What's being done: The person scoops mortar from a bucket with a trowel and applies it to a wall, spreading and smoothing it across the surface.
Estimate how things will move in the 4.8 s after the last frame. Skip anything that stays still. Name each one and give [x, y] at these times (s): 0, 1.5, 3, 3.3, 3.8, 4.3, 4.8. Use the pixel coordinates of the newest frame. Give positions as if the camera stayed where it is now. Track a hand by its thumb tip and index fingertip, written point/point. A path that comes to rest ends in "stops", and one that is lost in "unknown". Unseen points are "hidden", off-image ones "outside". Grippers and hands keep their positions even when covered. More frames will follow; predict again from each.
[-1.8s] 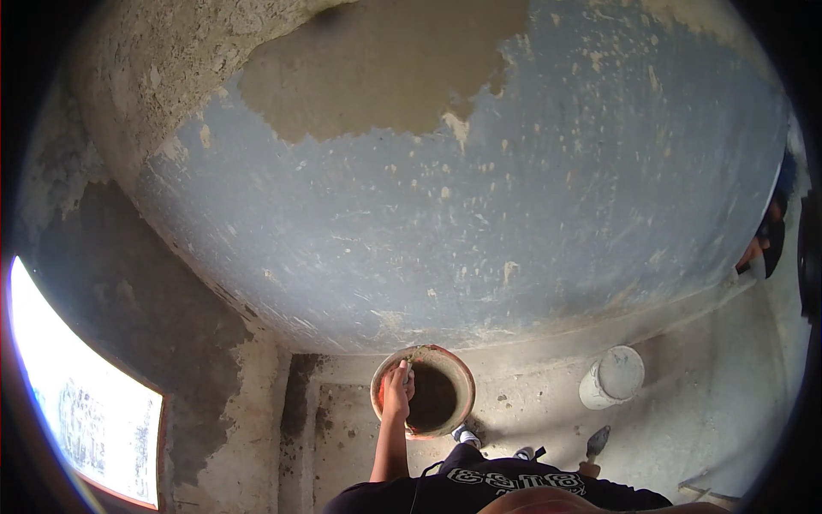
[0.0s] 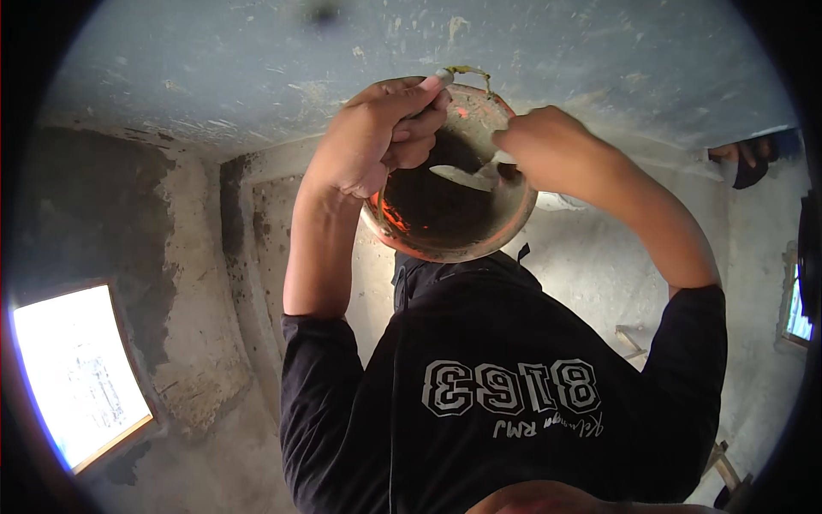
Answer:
orange mortar bucket: [448, 176] [330, 103] [308, 76] [324, 60] [340, 50] [370, 29] [372, 36]
pointed masonry trowel: [473, 175] [374, 147] hidden hidden hidden hidden hidden
left hand: [431, 77]/[443, 105] [320, 50]/[327, 67] [254, 50]/[272, 66] [262, 39]/[283, 52] [301, 20]/[313, 35] [341, 1]/[344, 17] [353, 0]/[355, 20]
right hand: [532, 162]/[522, 150] [426, 113]/[413, 105] unknown

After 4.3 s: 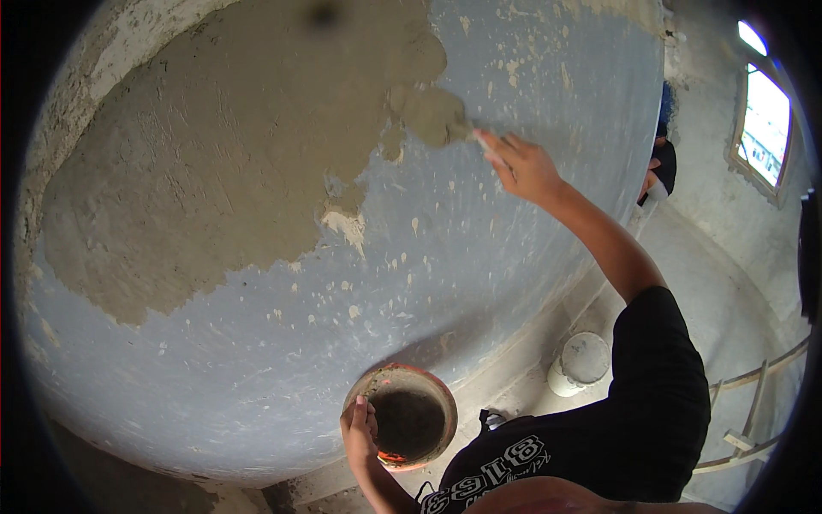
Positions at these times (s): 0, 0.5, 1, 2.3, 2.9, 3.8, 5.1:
orange mortar bucket: [401, 416] [408, 422] [393, 431] [400, 431] [394, 436] hidden [387, 448]
pointed masonry trowel: [442, 120] [435, 102] [455, 44] [439, 10] [422, 62] [403, 128] [432, 114]
left hand: [357, 397]/[369, 412] [369, 395]/[380, 410] [352, 408]/[365, 422] [355, 404]/[368, 422] [352, 411]/[365, 428] unknown
right hand: [495, 157]/[481, 131] [489, 142]/[477, 117] [499, 92]/[492, 63] [497, 51]/[482, 26] [487, 99]/[468, 76] [475, 156]/[452, 138] [500, 130]/[480, 111]

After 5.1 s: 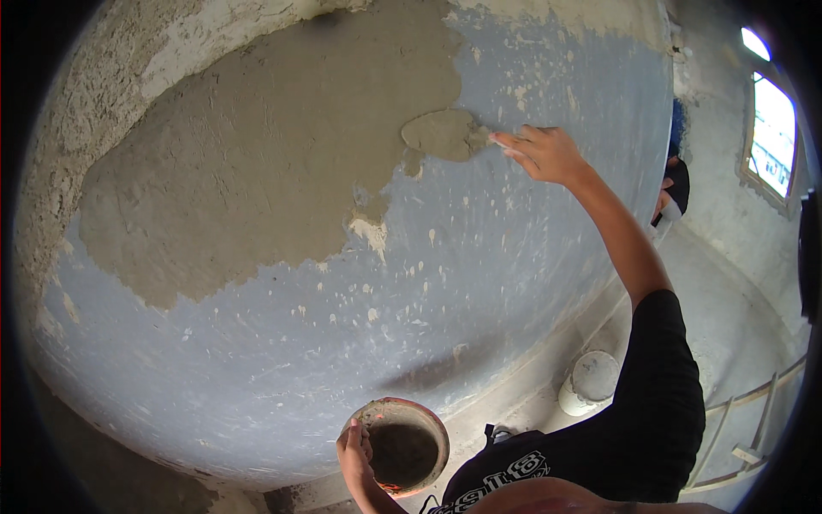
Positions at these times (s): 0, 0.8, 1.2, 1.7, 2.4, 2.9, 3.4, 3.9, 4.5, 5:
orange mortar bucket: [396, 446] [401, 452] [396, 456] [391, 451] [396, 470] [375, 497] [383, 505] [452, 477] [464, 485] [473, 487]
pointed masonry trowel: [451, 135] [466, 61] [449, 145] [433, 73] [419, 54] [476, 210] [546, 335] [577, 404] [509, 464] [502, 484]
left hand: [351, 419]/[365, 435] [353, 424]/[367, 442] [351, 428]/[365, 445] [347, 425]/[360, 442] [347, 442]/[363, 459] [333, 473]/[348, 486] [349, 482]/[360, 495] [424, 465]/[431, 476] [435, 473]/[445, 485] [451, 467]/[459, 478]
right hand: [511, 150]/[493, 133] [503, 105]/[499, 81] [505, 155]/[489, 137] [494, 92]/[478, 71] [480, 82]/[465, 56] [519, 233]/[516, 211] [544, 477]/[550, 466] [583, 424]/[583, 426] [559, 461]/[551, 450] [535, 472]/[530, 469]

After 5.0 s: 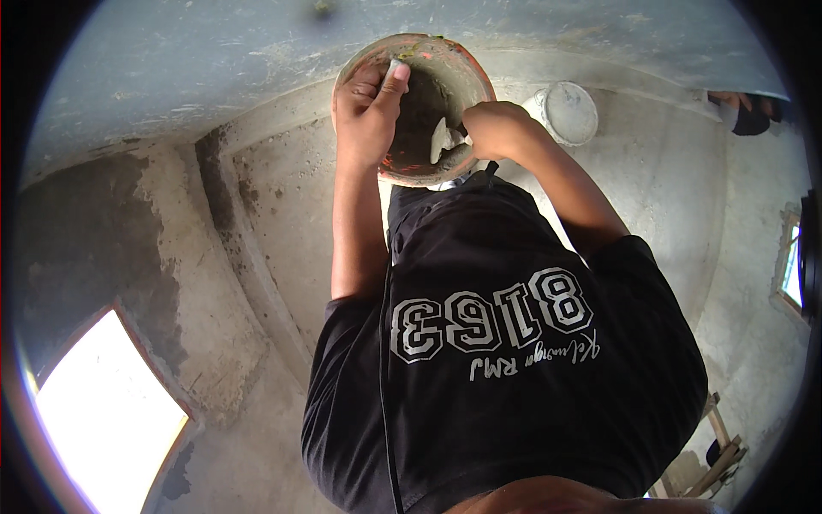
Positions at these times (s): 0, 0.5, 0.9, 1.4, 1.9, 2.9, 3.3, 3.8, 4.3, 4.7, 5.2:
orange mortar bucket: [415, 111] [400, 100] [407, 87] [415, 83] [422, 115] [385, 121] [375, 124] [388, 106] [404, 118] [364, 99] [283, 103]
pointed masonry trowel: [446, 139] [414, 135] [394, 129] [456, 86] [450, 146] [450, 142] [423, 157] [458, 94] [442, 148] [395, 136] [435, 25]
left hand: [399, 66]/[402, 89] [401, 70]/[403, 98] [383, 55]/[390, 83] [362, 47]/[370, 76] [391, 47]/[393, 73] [364, 57]/[371, 81] [370, 64]/[375, 86] [381, 54]/[379, 73] [388, 47]/[387, 70] [327, 68]/[340, 84] [239, 68]/[262, 72]
right hand: [491, 146]/[486, 140] [458, 144]/[456, 137] [438, 137]/[435, 132] [503, 88]/[506, 86] [500, 135]/[489, 129] [507, 139]/[500, 131] [484, 160]/[477, 148] [514, 76]/[503, 71] [483, 138]/[474, 127] [458, 133]/[446, 119] [478, 80]/[467, 82]

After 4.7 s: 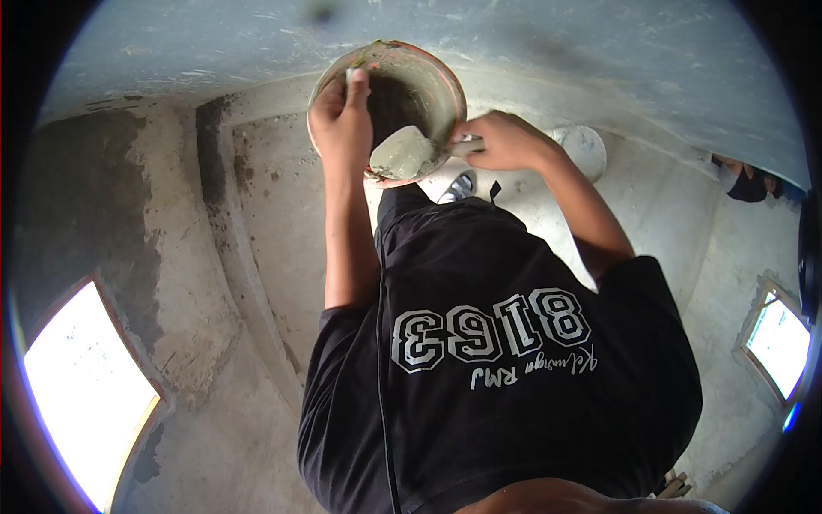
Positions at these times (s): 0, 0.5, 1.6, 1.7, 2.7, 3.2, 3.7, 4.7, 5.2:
orange mortar bucket: [389, 113] [301, 99] [369, 73] [369, 72] [352, 73] [354, 78] [353, 80] [355, 80] [362, 77]
pointed masonry trowel: [410, 153] [477, 50] hidden hidden hidden hidden hidden hidden hidden
left hand: [357, 72]/[366, 92] [261, 53]/[285, 60] [308, 23]/[330, 49] [307, 22]/[329, 48] [292, 31]/[316, 53] [294, 32]/[317, 56] [294, 33]/[317, 57] [297, 29]/[320, 54] [303, 26]/[326, 51]
right hand: [474, 162]/[464, 144] [508, 117]/[496, 116] unknown

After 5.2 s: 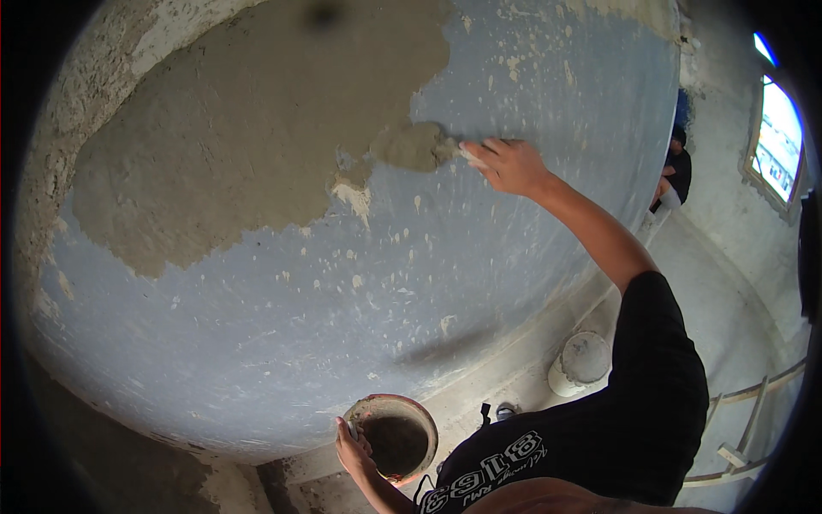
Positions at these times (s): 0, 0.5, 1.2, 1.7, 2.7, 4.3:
orange mortar bucket: [389, 441] [386, 443] [385, 446] [383, 446] [385, 441] [373, 472]
pointed masonry trowel: [417, 146] [411, 166] [406, 117] [392, 176] [397, 72] hidden
left hand: [334, 419]/[357, 432] [334, 421]/[356, 432] [335, 425]/[354, 436] [335, 426]/[356, 438] [335, 422]/[357, 433] [330, 452]/[351, 461]
right hand: [480, 156]/[470, 134] [473, 167]/[458, 149] [470, 140]/[457, 119] [458, 177]/[440, 162] [454, 105]/[442, 81] [536, 357]/[543, 344]

